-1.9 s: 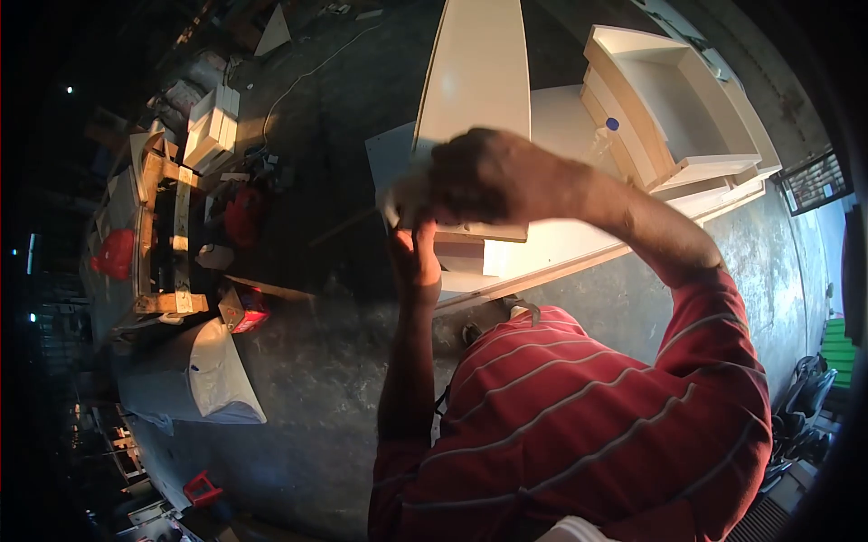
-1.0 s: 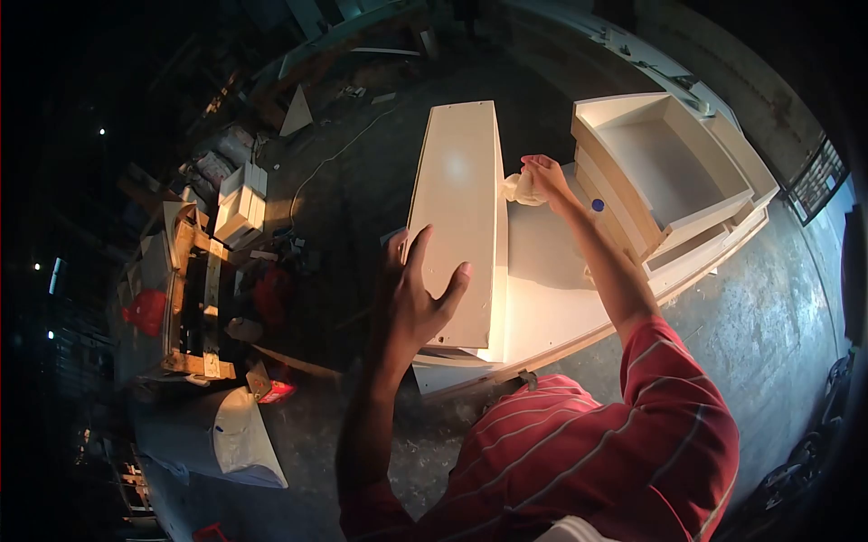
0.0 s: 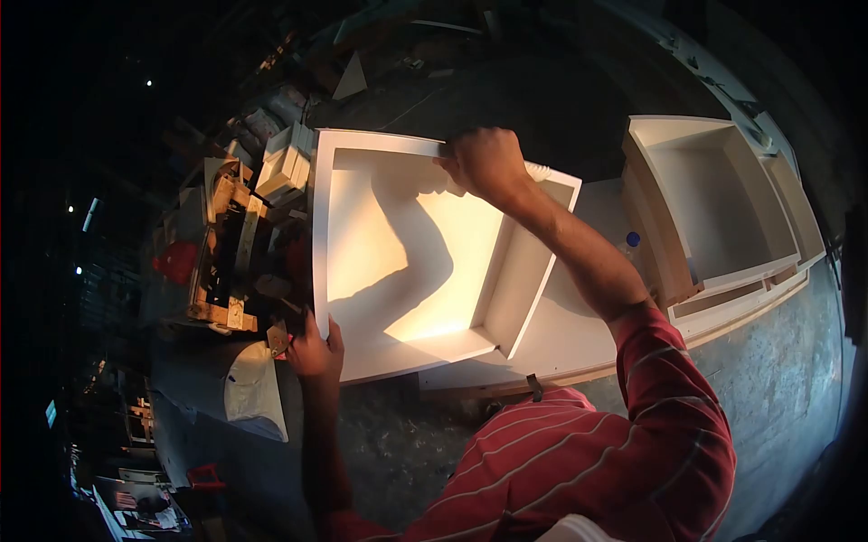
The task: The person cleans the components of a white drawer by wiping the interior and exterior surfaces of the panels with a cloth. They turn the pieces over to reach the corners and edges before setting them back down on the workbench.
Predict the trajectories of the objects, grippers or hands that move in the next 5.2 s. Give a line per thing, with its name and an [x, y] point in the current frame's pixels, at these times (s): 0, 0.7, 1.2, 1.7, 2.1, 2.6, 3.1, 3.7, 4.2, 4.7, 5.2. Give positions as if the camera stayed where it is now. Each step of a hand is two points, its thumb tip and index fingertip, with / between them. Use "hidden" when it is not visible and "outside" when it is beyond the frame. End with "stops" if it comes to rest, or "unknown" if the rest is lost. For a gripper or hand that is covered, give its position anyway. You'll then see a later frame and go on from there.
white wooden drawer: [427, 251] [435, 256] [446, 260] [462, 254] [471, 263] [433, 258] [453, 295] [394, 259] [406, 263] [427, 280] [382, 315]
white wiping cloth: [534, 172] [481, 203] [489, 225] [461, 269] [567, 248] [540, 214] hidden hidden [500, 166] [473, 191] [468, 223]
left hand: [329, 316]/[309, 302] [436, 349]/[415, 347] [436, 352]/[420, 349] [436, 356]/[422, 353] [435, 358]/[426, 355] [410, 363]/[406, 358] [381, 376]/[365, 367] [371, 352]/[354, 345] [435, 329]/[437, 323] [476, 322]/[487, 323] [426, 418]/[384, 395]
right hand: [440, 160]/[463, 156] [432, 249]/[401, 231] [427, 264]/[413, 243] [455, 286]/[449, 254] [560, 208]/[576, 194] [522, 179]/[544, 180] [525, 196]/[537, 186] [475, 131]/[492, 120] [393, 173]/[418, 159] [402, 211]/[390, 200] [421, 245]/[402, 236]

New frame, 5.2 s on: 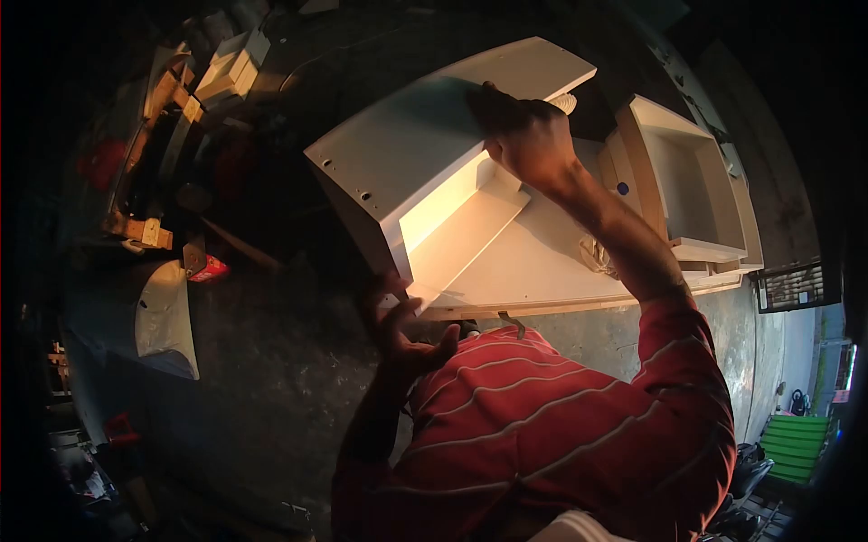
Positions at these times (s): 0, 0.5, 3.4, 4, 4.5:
white wooden drawer: [434, 176] [463, 193] [494, 186] [478, 243] [489, 224]
white wiping cloth: [562, 104] [557, 144] [395, 289] [474, 117] [437, 248]
left hand: [463, 318]/[419, 283] [456, 296]/[388, 238] [474, 307]/[472, 261] [496, 309]/[367, 299] [497, 315]/[379, 282]
right hand: [493, 114]/[479, 96] [509, 181]/[482, 149] [425, 264]/[393, 243] [469, 159]/[462, 137] [479, 280]/[459, 241]

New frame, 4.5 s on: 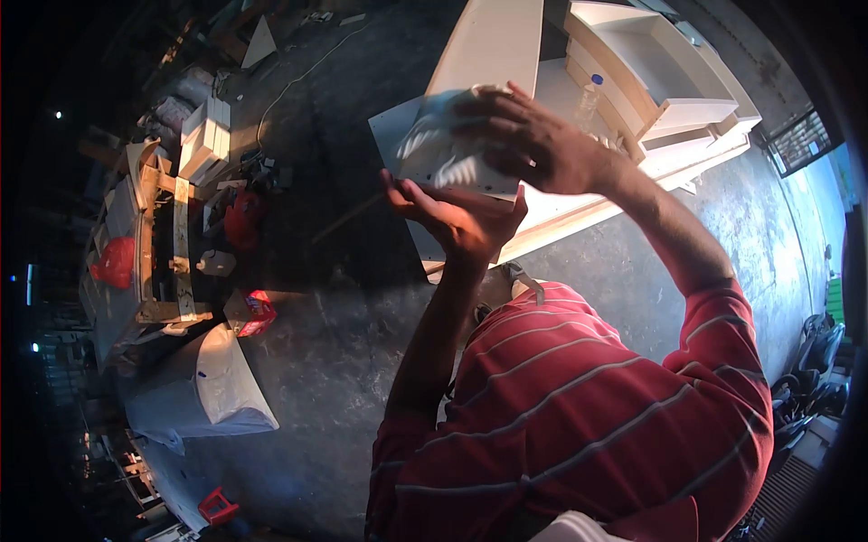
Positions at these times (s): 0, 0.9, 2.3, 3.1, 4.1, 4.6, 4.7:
white wooden drawer: [477, 102] [498, 88] [484, 100] [488, 80] [497, 69] stops
white wiping cloth: [445, 142] [493, 134] [564, 23] [526, 34] [540, 33] [535, 50] [528, 61]
left hand: [525, 190]/[404, 176] [509, 193]/[402, 176] [506, 213]/[426, 183] [542, 199]/[439, 144] [522, 174]/[464, 107] stops
right hand: [492, 157]/[460, 128] [516, 101]/[505, 103] [579, 11]/[576, 14] [536, 56]/[530, 41] [546, 32]/[542, 23] [537, 50]/[539, 44] [533, 63]/[533, 59]

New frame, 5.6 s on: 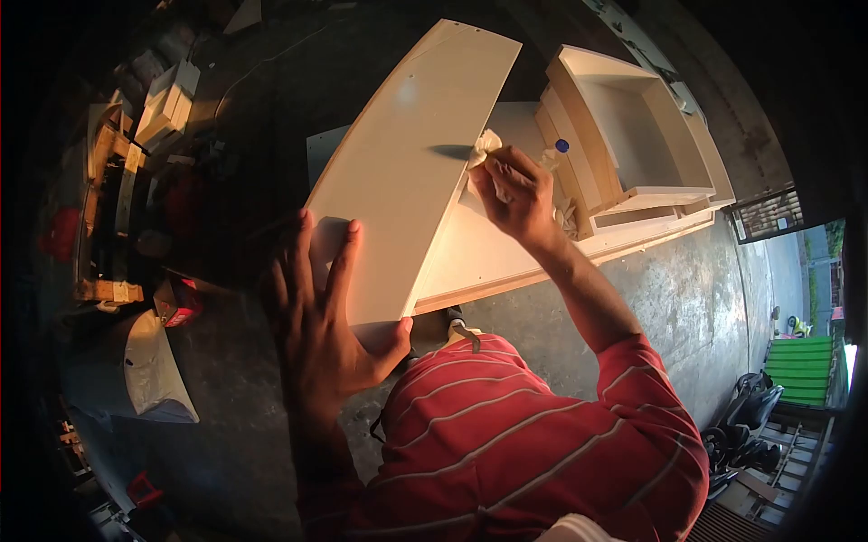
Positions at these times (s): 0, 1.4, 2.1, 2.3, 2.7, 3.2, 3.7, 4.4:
white wiping cloth: [484, 149] [435, 217] [448, 177] [472, 139] [479, 127] [460, 147] [547, 85] [394, 238]
right hand: [473, 165]/[478, 158] [452, 200]/[455, 201] [460, 172]/[460, 170] [482, 137]/[480, 138] [488, 124]/[487, 122] [471, 146]/[470, 141] [591, 76]/[555, 54] [428, 223]/[428, 207]

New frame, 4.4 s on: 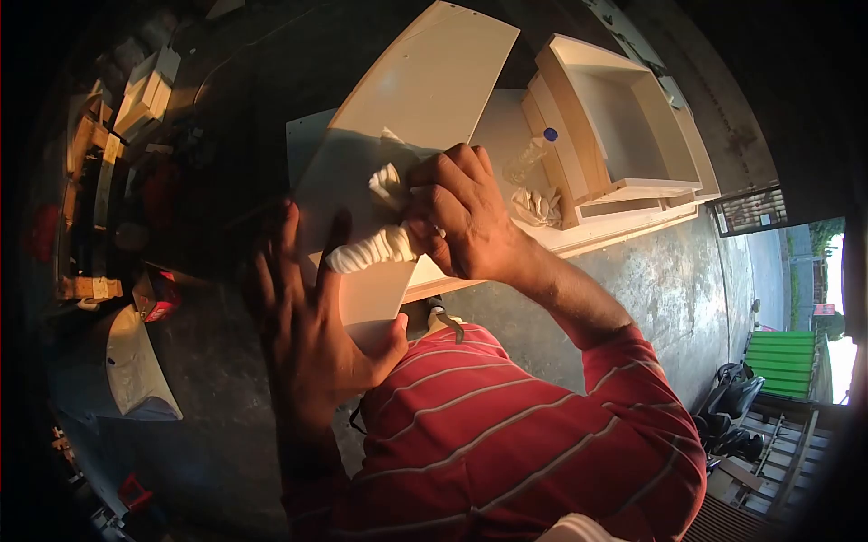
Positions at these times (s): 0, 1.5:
white wooden drawer: [404, 149] [392, 167]
white wiping cloth: [382, 228] [432, 141]
right hand: [419, 211]/[420, 195] [442, 174]/[444, 150]

